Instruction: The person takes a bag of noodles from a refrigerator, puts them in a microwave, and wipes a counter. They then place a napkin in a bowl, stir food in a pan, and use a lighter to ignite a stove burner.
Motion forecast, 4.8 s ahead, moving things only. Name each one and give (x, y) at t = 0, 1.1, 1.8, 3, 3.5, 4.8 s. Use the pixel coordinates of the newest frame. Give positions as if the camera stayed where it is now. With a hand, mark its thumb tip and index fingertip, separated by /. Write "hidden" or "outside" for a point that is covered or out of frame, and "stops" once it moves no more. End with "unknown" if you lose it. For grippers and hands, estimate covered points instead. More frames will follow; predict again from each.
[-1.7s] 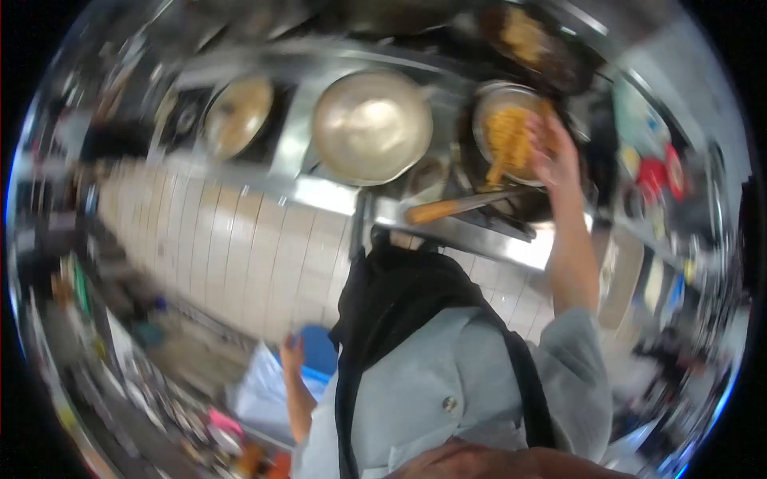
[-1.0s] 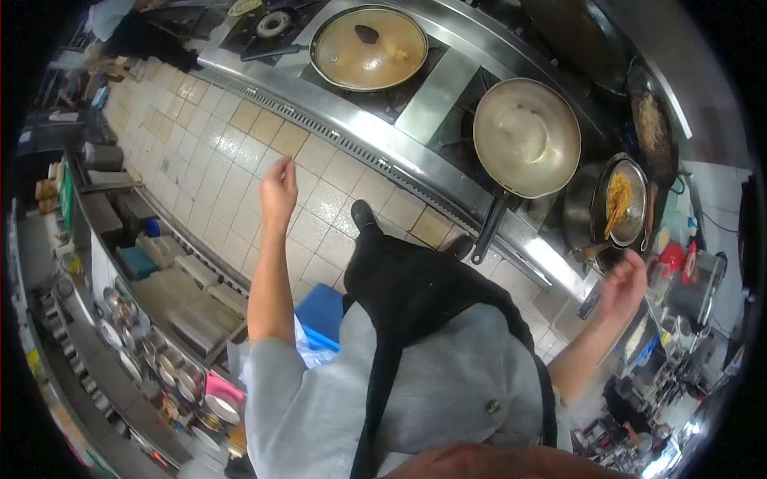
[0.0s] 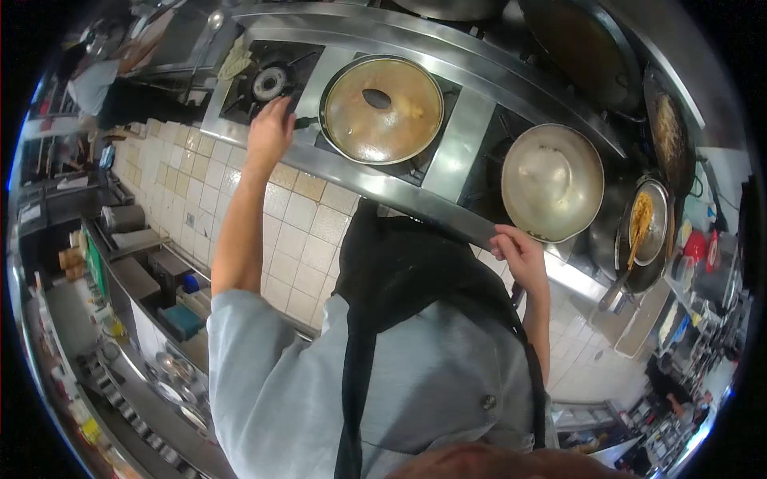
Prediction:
glass pan lid with black knob: (382, 109) (376, 81) (252, 95) (255, 78) (226, 99) (299, 79)
left hand: (297, 114)/(292, 93) (348, 67)/(361, 50) (231, 89)/(239, 65) (233, 74)/(243, 48) (209, 96)/(212, 79) (196, 85)/(189, 85)
right hand: (500, 236)/(496, 226) (437, 249)/(437, 241) (440, 249)/(439, 243) (441, 280)/(440, 275) (450, 253)/(448, 251) (324, 169)/(336, 170)

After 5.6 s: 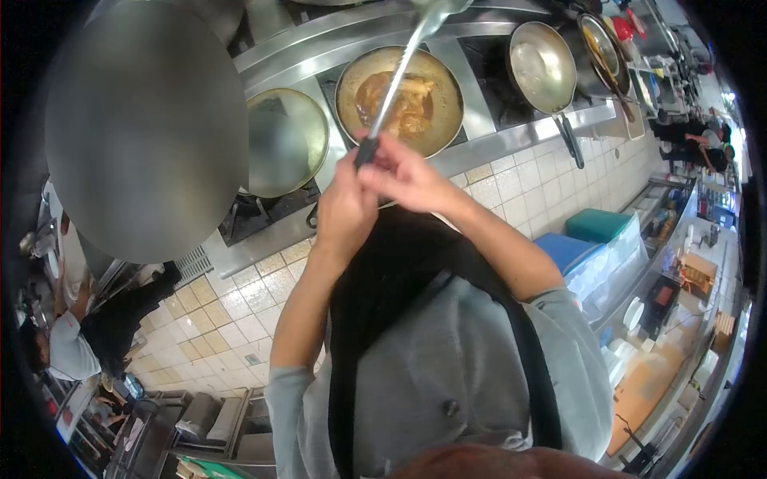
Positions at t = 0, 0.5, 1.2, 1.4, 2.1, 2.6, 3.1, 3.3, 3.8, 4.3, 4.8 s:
long metal spatula with black grip: (401, 69) (490, 91) (448, 143) (433, 140) (465, 158) (466, 178) (435, 151) (456, 168) (477, 131) (500, 152) (482, 108)
left hand: (373, 177)/(357, 154) (354, 191)/(332, 168) (347, 195)/(334, 180) (348, 195)/(335, 180) (349, 197)/(337, 183) (351, 196)/(339, 182) (351, 197)/(338, 182) (349, 195)/(334, 181) (350, 196)/(334, 180) (348, 200)/(333, 184) (344, 200)/(330, 185)
right hand: (370, 172)/(359, 140) (506, 155)/(500, 138) (486, 179)/(479, 170) (463, 172)/(453, 160) (513, 213)/(504, 183) (517, 221)/(505, 196) (489, 194)/(477, 168) (508, 206)/(493, 181) (515, 174)/(505, 148) (558, 181)/(536, 158) (554, 135)/(526, 114)

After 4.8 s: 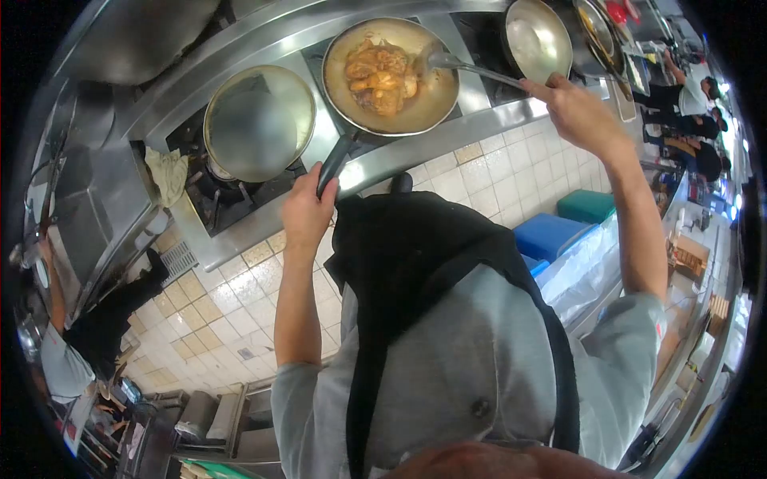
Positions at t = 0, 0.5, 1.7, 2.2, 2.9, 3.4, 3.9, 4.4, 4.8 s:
long metal spatula with black grip: (487, 73) (443, 78) (460, 84) (397, 64) (415, 73) (412, 94) (417, 110) (411, 106) (397, 101)
left hand: (333, 178)/(318, 162) (334, 179)/(319, 162) (71, 236)/(60, 229) (46, 177)/(46, 180) unknown
right hand: (560, 106)/(531, 84) (485, 131)/(479, 109) (506, 149)/(501, 123) (425, 156)/(432, 121) (426, 162)/(436, 129) (424, 187)/(432, 153) (424, 200)/(433, 169) (419, 194)/(426, 163) (413, 189)/(418, 158)

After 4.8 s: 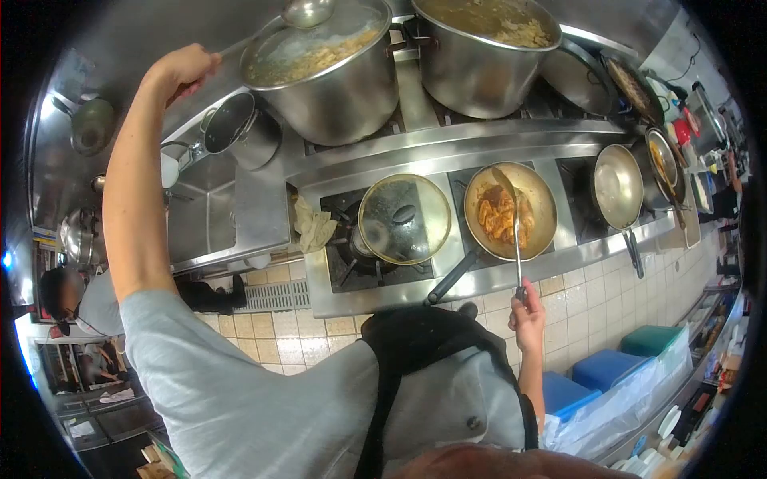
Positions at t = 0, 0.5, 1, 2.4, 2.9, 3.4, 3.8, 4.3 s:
long metal spatula with black grip: (516, 235) (517, 239) (518, 240) (545, 247) (574, 271) (578, 285) (575, 282) (571, 277)
long steel ladle: (256, 36) (271, 31) (281, 42) (270, 13) (516, 186) (534, 220) (535, 218) (491, 205)
left hand: (218, 55)/(205, 74) (236, 48)/(215, 69) (242, 52)/(222, 74) (214, 29)/(197, 52) (448, 172)/(425, 178) (478, 218)/(461, 213) (479, 222)/(464, 217) (424, 223)/(408, 216)
right hand: (514, 299)/(522, 278) (512, 301)/(521, 281) (513, 303)/(521, 282) (535, 307)/(545, 287) (557, 324)/(566, 306) (557, 338)/(569, 320) (555, 335)/(566, 317) (552, 333)/(563, 315)

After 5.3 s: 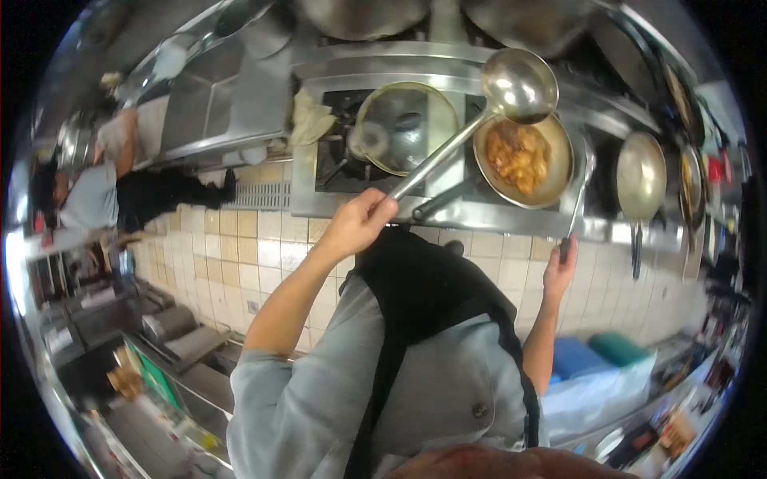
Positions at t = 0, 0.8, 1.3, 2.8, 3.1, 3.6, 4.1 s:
glass pan lid with black knob: (406, 128) (406, 128) (406, 128) (505, 139) (531, 158) (535, 162) (542, 197)
long metal spatula with black grip: (579, 202) (575, 158) (563, 173) stops
long steel ladle: (455, 143) (187, 42) (236, 21) (259, 25) (259, 25) hidden hidden
left hand: (390, 203)/(383, 201) (171, 87)/(169, 80) (213, 39)/(218, 29) (518, 136)/(524, 117) (548, 159)/(550, 149) (548, 168)/(553, 153) (566, 205)/(586, 187)
right hand: (556, 245)/(569, 230) (553, 208)/(563, 189) (572, 269)/(581, 258) (489, 296)/(494, 291) (497, 330)/(499, 327) (510, 387)/(514, 384) outside

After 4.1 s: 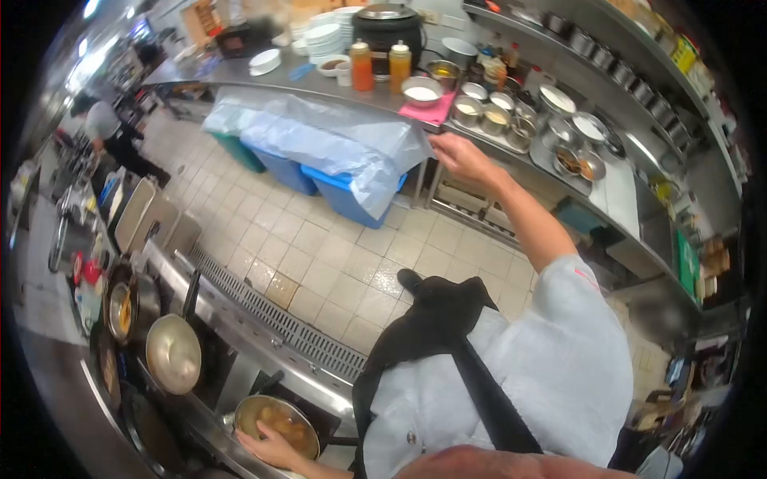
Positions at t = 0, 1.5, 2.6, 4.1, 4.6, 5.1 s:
orange long-neck lighter: hidden hidden (510, 7) (403, 386) (377, 384) (361, 367)
pale yellow-green cloth: hidden hidden hidden outside outside (347, 428)
left hand: (258, 418)/(238, 422) (353, 297)/(351, 300) (383, 168)/(376, 173) outside outside (372, 432)/(360, 436)
right hand: (437, 150)/(431, 139) (504, 18)/(505, 6) (521, 19)/(519, 9) (430, 371)/(409, 372) (402, 383)/(389, 372) (387, 365)/(373, 357)

